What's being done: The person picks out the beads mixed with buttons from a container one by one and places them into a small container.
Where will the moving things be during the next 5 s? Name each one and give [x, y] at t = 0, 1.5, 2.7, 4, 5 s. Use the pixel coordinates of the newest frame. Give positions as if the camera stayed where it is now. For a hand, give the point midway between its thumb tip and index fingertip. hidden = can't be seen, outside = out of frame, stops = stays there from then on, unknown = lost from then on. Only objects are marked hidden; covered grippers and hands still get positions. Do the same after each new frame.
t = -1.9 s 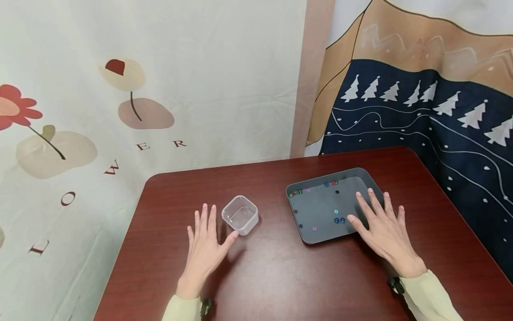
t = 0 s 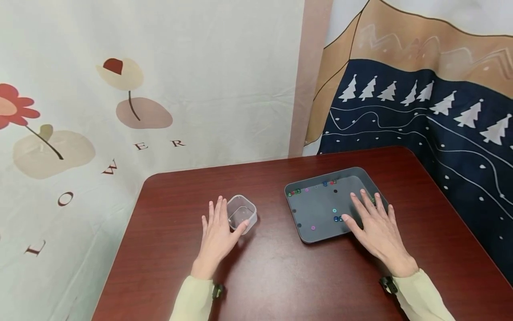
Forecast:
blue bead: [335, 218] hidden [336, 216] [302, 207] [250, 206]

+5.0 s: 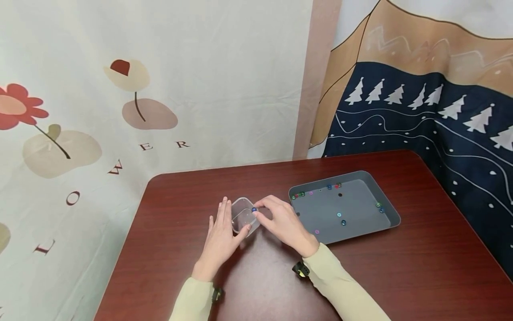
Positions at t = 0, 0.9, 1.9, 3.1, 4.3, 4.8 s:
blue bead: [254, 210] [245, 218] hidden hidden hidden hidden
right hand: [246, 212] [238, 212] [292, 208] [338, 214] [336, 224] [336, 225]

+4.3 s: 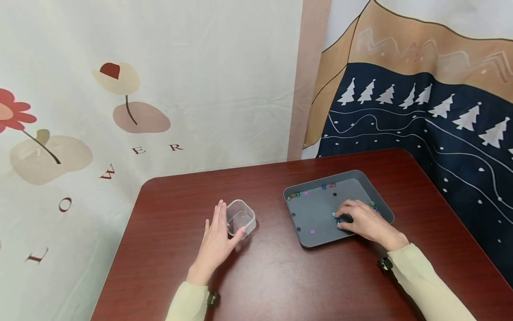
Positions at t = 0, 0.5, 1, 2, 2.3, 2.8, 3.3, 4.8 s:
blue bead: [338, 221] [338, 220] [338, 214] [320, 207] [306, 208] [286, 208] [267, 210] [242, 213]
right hand: [331, 224] [331, 225] [331, 217] [313, 211] [298, 211] [277, 212] [257, 213] [232, 215]

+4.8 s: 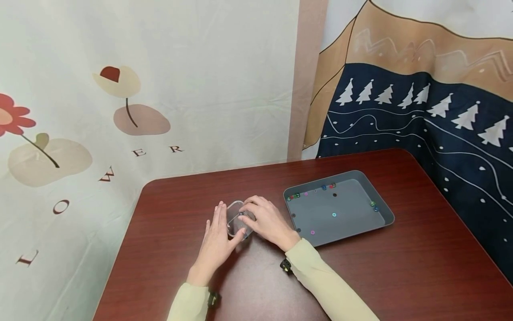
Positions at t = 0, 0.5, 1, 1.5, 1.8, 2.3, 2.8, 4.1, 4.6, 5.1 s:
blue bead: [241, 213] [242, 218] [229, 230] stops
green bead: [373, 204] [373, 204] [373, 204] [373, 204] [373, 204] hidden hidden [358, 201] [358, 204] [354, 204]
right hand: [232, 216] [234, 217] [259, 215] [301, 205] [322, 203] [339, 203] [348, 201] [349, 202] [350, 206] [346, 207]

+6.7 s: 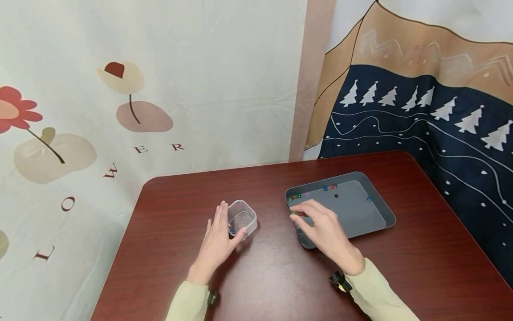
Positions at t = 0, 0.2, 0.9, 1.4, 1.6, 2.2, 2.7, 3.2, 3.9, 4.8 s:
green bead: [293, 213] [280, 215] [251, 212] [245, 212] [245, 212] [236, 229] stops
right hand: [284, 217] [270, 218] [241, 215] [236, 215] [236, 214] [242, 214] [273, 205] [310, 201] [337, 201] [346, 196]

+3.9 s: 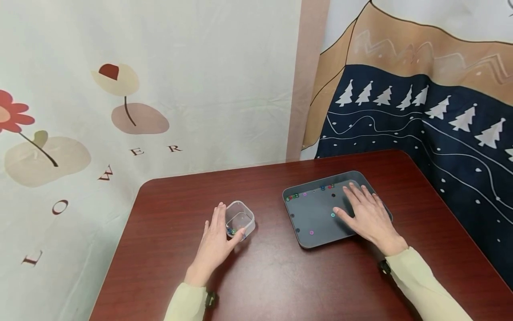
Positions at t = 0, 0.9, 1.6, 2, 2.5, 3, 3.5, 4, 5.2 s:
blue bead: [365, 198] [365, 198] [365, 198] [353, 202] [354, 204] [353, 203] [349, 201] [336, 200] [288, 201]
right hand: [334, 200] [343, 196] [345, 203] [346, 204] [348, 207] [347, 205] [343, 205] [332, 204] [278, 204]

